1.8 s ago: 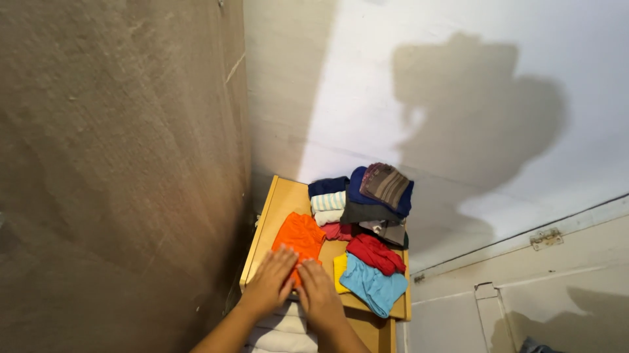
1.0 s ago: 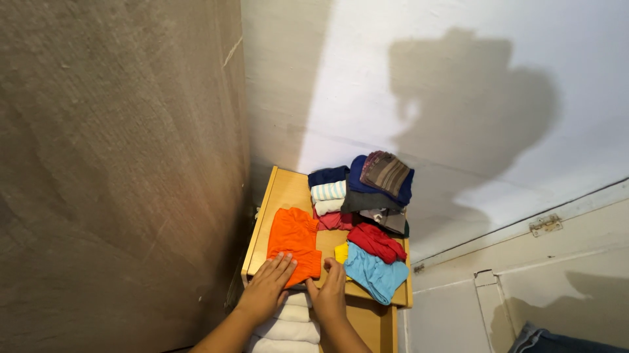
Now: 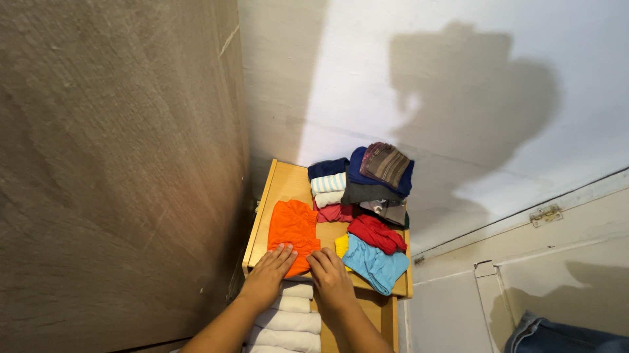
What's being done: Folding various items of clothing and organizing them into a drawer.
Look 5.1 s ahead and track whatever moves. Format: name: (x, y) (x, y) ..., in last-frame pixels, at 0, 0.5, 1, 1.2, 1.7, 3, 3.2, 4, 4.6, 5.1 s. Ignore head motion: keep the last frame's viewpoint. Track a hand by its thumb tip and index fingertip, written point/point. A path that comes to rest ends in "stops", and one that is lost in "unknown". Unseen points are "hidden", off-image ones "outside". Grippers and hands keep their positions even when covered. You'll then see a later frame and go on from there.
left hand: (277, 276)/(293, 252) (278, 265)/(278, 260) (277, 258)/(269, 253) (275, 259)/(268, 251) (284, 270)/(286, 252) (292, 270)/(289, 254) (291, 270)/(288, 253) (283, 269)/(279, 260) (275, 254)/(275, 248) (277, 243)/(274, 242)
right hand: (313, 275)/(309, 258) (314, 263)/(315, 257) (308, 255)/(314, 251) (306, 256)/(314, 256) (307, 264)/(320, 247) (304, 264)/(315, 248) (305, 263)/(310, 251) (307, 261)/(306, 251) (306, 249)/(308, 240) (305, 249)/(307, 242)

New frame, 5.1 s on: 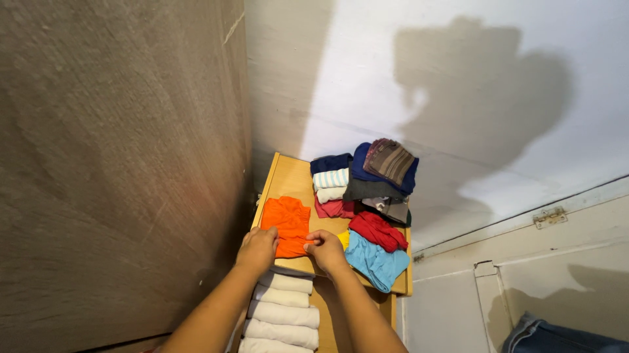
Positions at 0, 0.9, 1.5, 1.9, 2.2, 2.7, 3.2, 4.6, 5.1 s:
orange garment: (285, 227) (283, 227) (289, 233) (287, 229) (284, 228) (288, 227) (286, 230) (291, 240) (296, 242)
left hand: (277, 240)/(274, 239) (274, 256)/(276, 246) (274, 244)/(274, 240) (272, 240)/(273, 236) (285, 259)/(292, 244) (288, 251)/(294, 241) (284, 249)/(292, 239) (287, 262)/(288, 248) (288, 253)/(286, 247)
right hand: (305, 247)/(307, 240) (306, 256)/(304, 241) (307, 247)/(307, 241) (305, 238)/(310, 238) (302, 239)/(305, 237) (301, 245)/(303, 235) (304, 251)/(301, 238) (310, 248)/(305, 237) (303, 265)/(298, 246)

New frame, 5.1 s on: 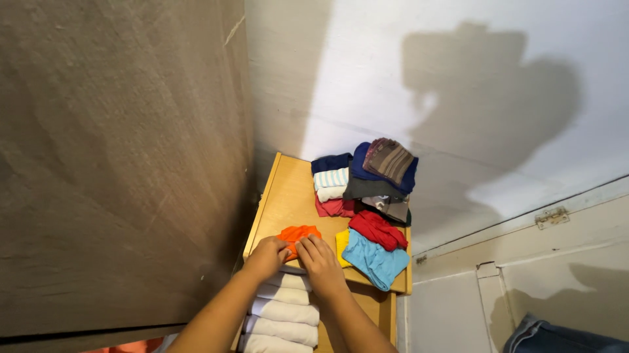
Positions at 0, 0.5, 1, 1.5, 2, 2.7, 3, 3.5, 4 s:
orange garment: (297, 239) (289, 244) (290, 240) (289, 236) (295, 239) (305, 244) (315, 249) (320, 261) (307, 299)
left hand: (289, 251)/(287, 245) (285, 251)/(278, 244) (281, 259)/(287, 243) (279, 237)/(284, 229) (292, 243)/(293, 218) (299, 249)/(297, 233) (312, 263)/(311, 255) (324, 282)/(325, 280) (301, 304)/(305, 272)
right hand: (304, 262)/(298, 243) (300, 253)/(296, 240) (310, 255)/(297, 232) (301, 249)/(296, 216) (298, 241)/(297, 210) (308, 254)/(310, 237) (311, 255)/(316, 246) (319, 248)/(300, 254) (300, 297)/(298, 299)

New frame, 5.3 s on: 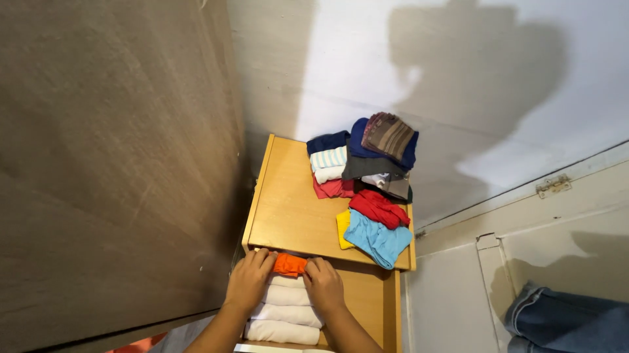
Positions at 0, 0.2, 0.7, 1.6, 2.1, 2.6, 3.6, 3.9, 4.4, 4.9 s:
orange garment: (289, 265) (291, 268) (300, 278) (366, 305) (360, 305) (355, 332) stops
light blue garment: (378, 238) (378, 238) (378, 238) (378, 238) (378, 238) (378, 238) (378, 238) (378, 238) (378, 225) (399, 235)
left hand: (268, 272)/(274, 254) (272, 278)/(276, 257) (279, 286)/(284, 268) (353, 290)/(356, 266) (347, 320)/(354, 308) (344, 327)/(346, 320) (340, 276)/(346, 271) (319, 249)/(319, 226) (328, 256)/(320, 232) (358, 236)/(355, 216)
right hand: (304, 274)/(306, 266) (308, 277)/(310, 271) (318, 288)/(321, 280) (366, 295)/(362, 281) (369, 303)/(381, 291) (376, 326)/(371, 325) (396, 266)/(394, 265) (378, 245)/(385, 231) (397, 212)/(391, 207) (418, 198)/(405, 193)

